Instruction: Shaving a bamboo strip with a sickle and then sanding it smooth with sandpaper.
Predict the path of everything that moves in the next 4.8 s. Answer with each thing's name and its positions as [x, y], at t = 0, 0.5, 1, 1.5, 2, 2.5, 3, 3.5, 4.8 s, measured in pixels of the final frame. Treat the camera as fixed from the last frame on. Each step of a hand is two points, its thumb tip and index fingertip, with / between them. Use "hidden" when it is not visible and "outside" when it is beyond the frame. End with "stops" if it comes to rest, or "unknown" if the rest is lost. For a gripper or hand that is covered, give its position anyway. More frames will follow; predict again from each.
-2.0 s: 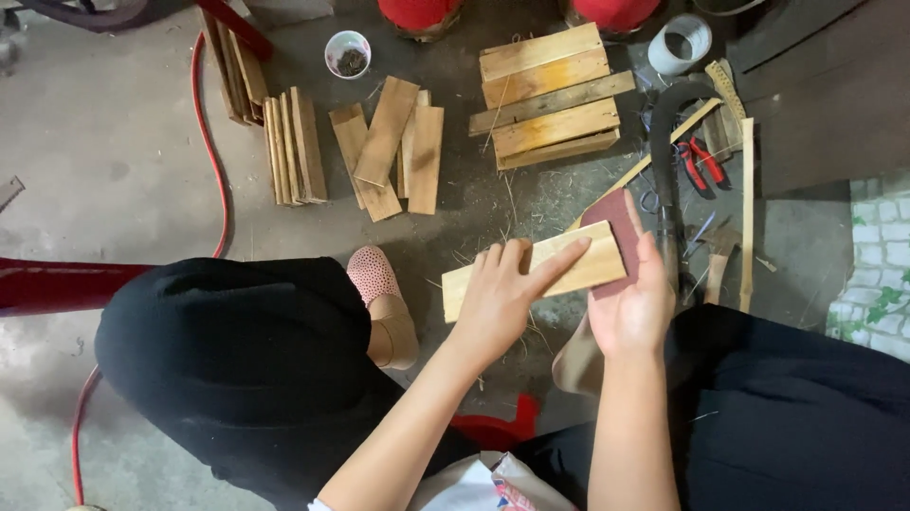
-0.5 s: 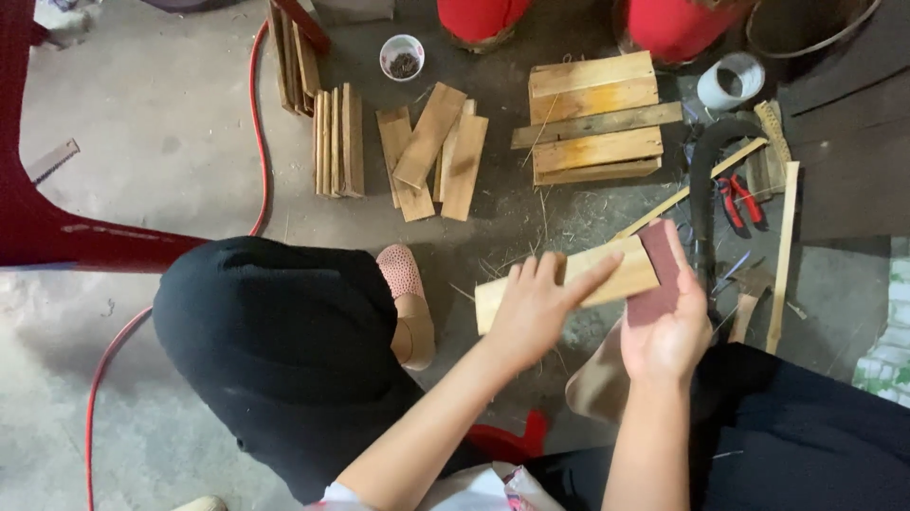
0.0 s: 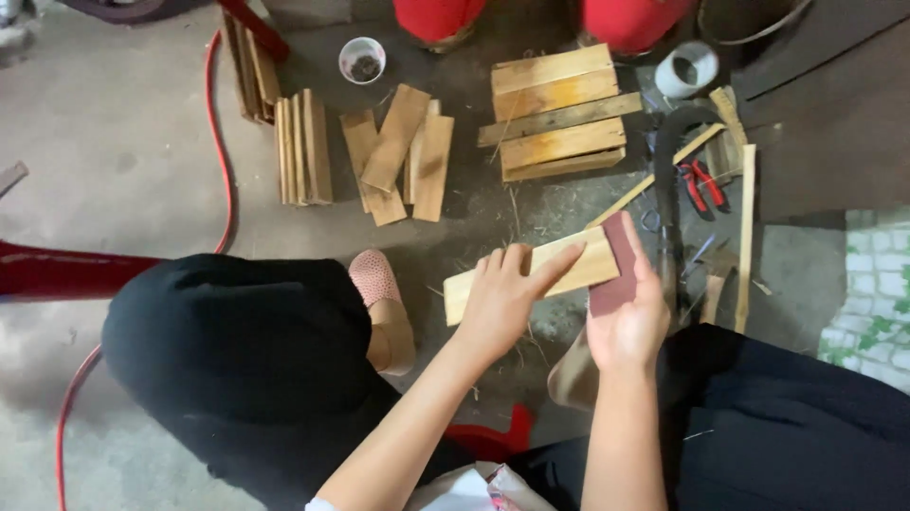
pale wooden slat: [532, 275] [530, 276] [536, 272] [548, 278] [553, 284] [571, 290] [576, 293] [571, 299] [386, 163]
sandpaper piece: [617, 264] [616, 264] [618, 264] [623, 259] [633, 255] [644, 241] [645, 238] [645, 244] [509, 292]
left hand: [540, 287]/[577, 250] [537, 282]/[570, 246] [541, 277]/[573, 245] [550, 284]/[586, 254] [556, 295]/[593, 258] [573, 299]/[612, 259] [581, 301]/[617, 266] [571, 306]/[610, 273] [411, 173]/[373, 161]
right hand: [636, 250]/[627, 217] [641, 254]/[630, 216] [638, 255]/[630, 216] [650, 255]/[640, 216] [664, 253]/[651, 210] [672, 253]/[669, 200] [679, 260]/[667, 204] [695, 247]/[683, 211] [518, 269]/[514, 272]

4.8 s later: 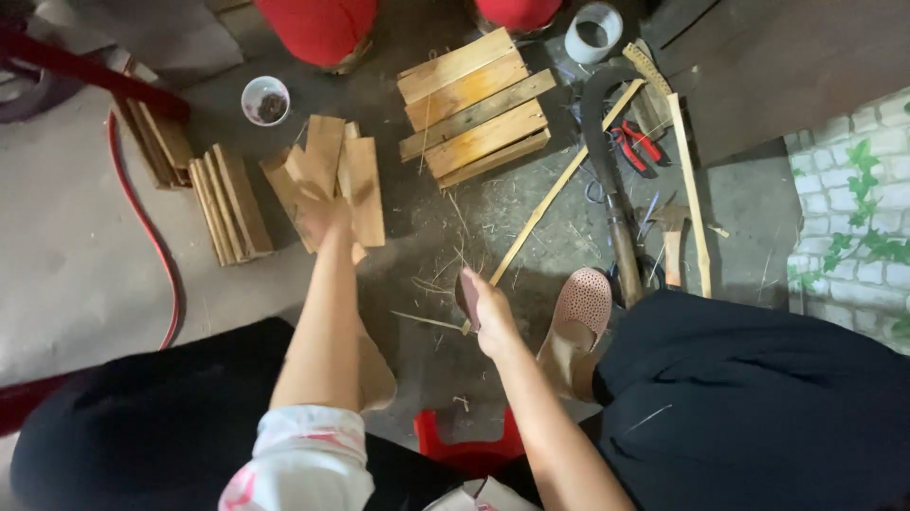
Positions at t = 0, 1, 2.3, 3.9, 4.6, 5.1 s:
sandpaper piece: [468, 298] [406, 292] [353, 232] stops
long bamboo strip: [552, 197] [552, 197] [566, 163] [406, 251] [371, 269] [406, 258]
curved dark sickle: [606, 173] [606, 173] [602, 163] [617, 218] [408, 337] [416, 351]
left hand: [345, 200]/[304, 196] [415, 285]/[384, 269] [503, 281]/[487, 271] [422, 318]/[446, 317] [415, 343]/[415, 380] [404, 387]/[421, 394]
right hand: [468, 276]/[468, 278] [439, 237]/[446, 226] [621, 253]/[645, 226] [646, 431]/[660, 445] [499, 415]/[516, 355] [469, 423]/[484, 343]

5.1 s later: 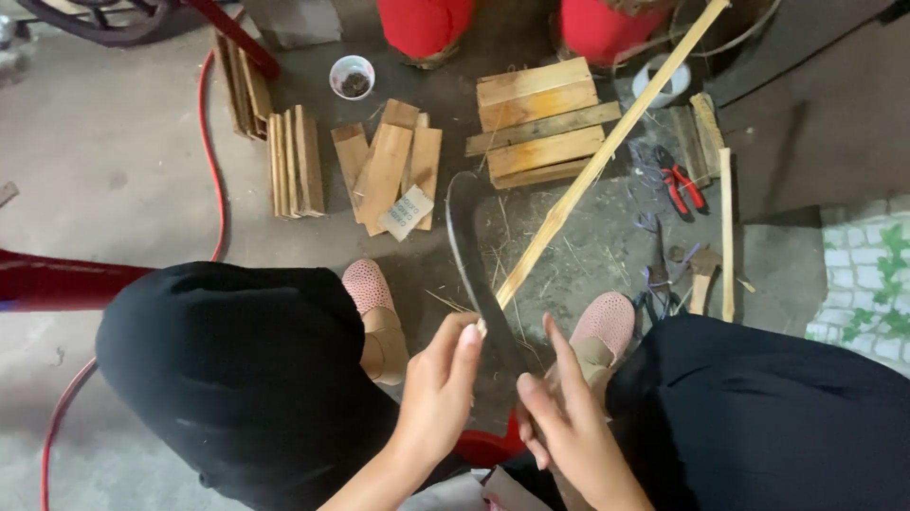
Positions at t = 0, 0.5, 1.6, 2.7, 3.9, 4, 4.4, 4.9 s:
long bamboo strip: [597, 160] [586, 288] [490, 292] [428, 303] [438, 289] [439, 291] [426, 296] [428, 299]
curved dark sickle: [488, 305] [549, 299] [502, 310] [447, 307] [515, 280] [467, 299] [500, 280] [527, 286]
left hand: [476, 332]/[483, 347] [416, 413]/[437, 437] [471, 333]/[469, 296] [391, 348]/[402, 320] [405, 322]/[400, 326] [403, 322]/[401, 322] [395, 322]/[395, 318] [391, 326]/[391, 319]
right hand: [524, 381]/[545, 317] [567, 350]/[543, 325] [513, 379]/[544, 311] [497, 404]/[512, 329] [530, 373]/[545, 309] [512, 387]/[524, 321] [522, 372]/[535, 308] [541, 378]/[557, 311]

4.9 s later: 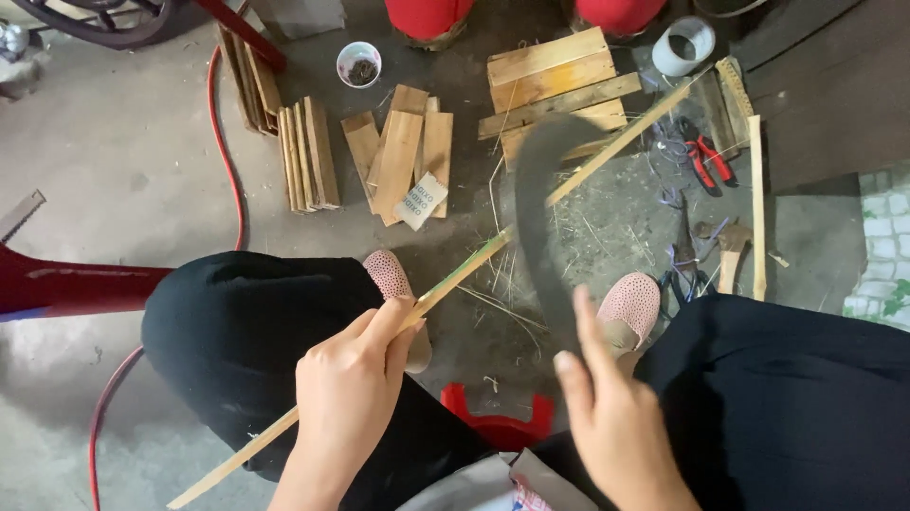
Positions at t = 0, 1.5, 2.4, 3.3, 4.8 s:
long bamboo strip: [444, 288] [438, 276] [418, 277] [499, 276] [482, 315]
curved dark sickle: [545, 270] [442, 324] [454, 316] [444, 349] [490, 292]
left hand: [407, 317]/[407, 310] [382, 322]/[399, 312] [385, 315]/[403, 292] [411, 353]/[396, 361] [413, 352]/[423, 394]
right hand: [562, 363]/[576, 294] [499, 416]/[500, 342] [506, 408]/[525, 328] [483, 417]/[494, 356] [517, 373]/[525, 304]

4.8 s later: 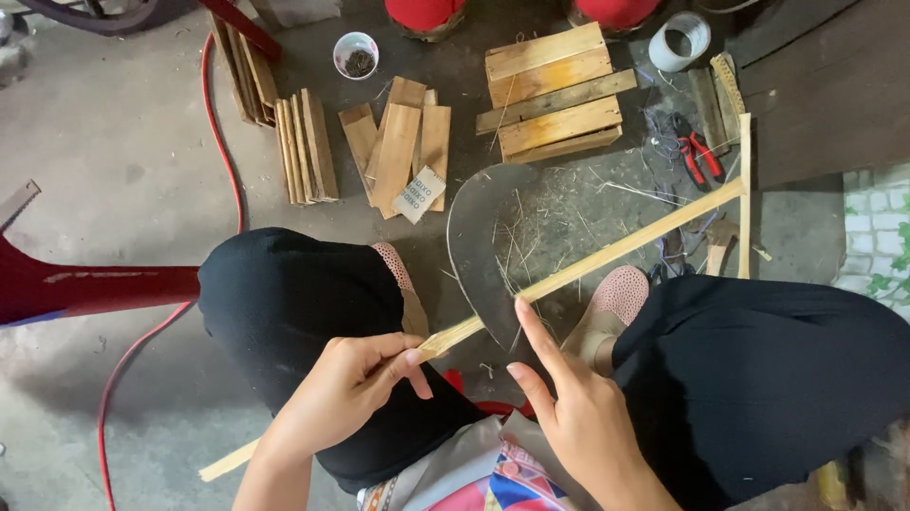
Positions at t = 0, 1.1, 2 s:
curved dark sickle: [491, 295] [524, 287] [484, 309]
left hand: [419, 353]/[428, 391] [474, 337]/[471, 320] [467, 337]/[470, 331]
right hand: [516, 371]/[523, 307] [547, 355]/[559, 297] [511, 377]/[529, 297]

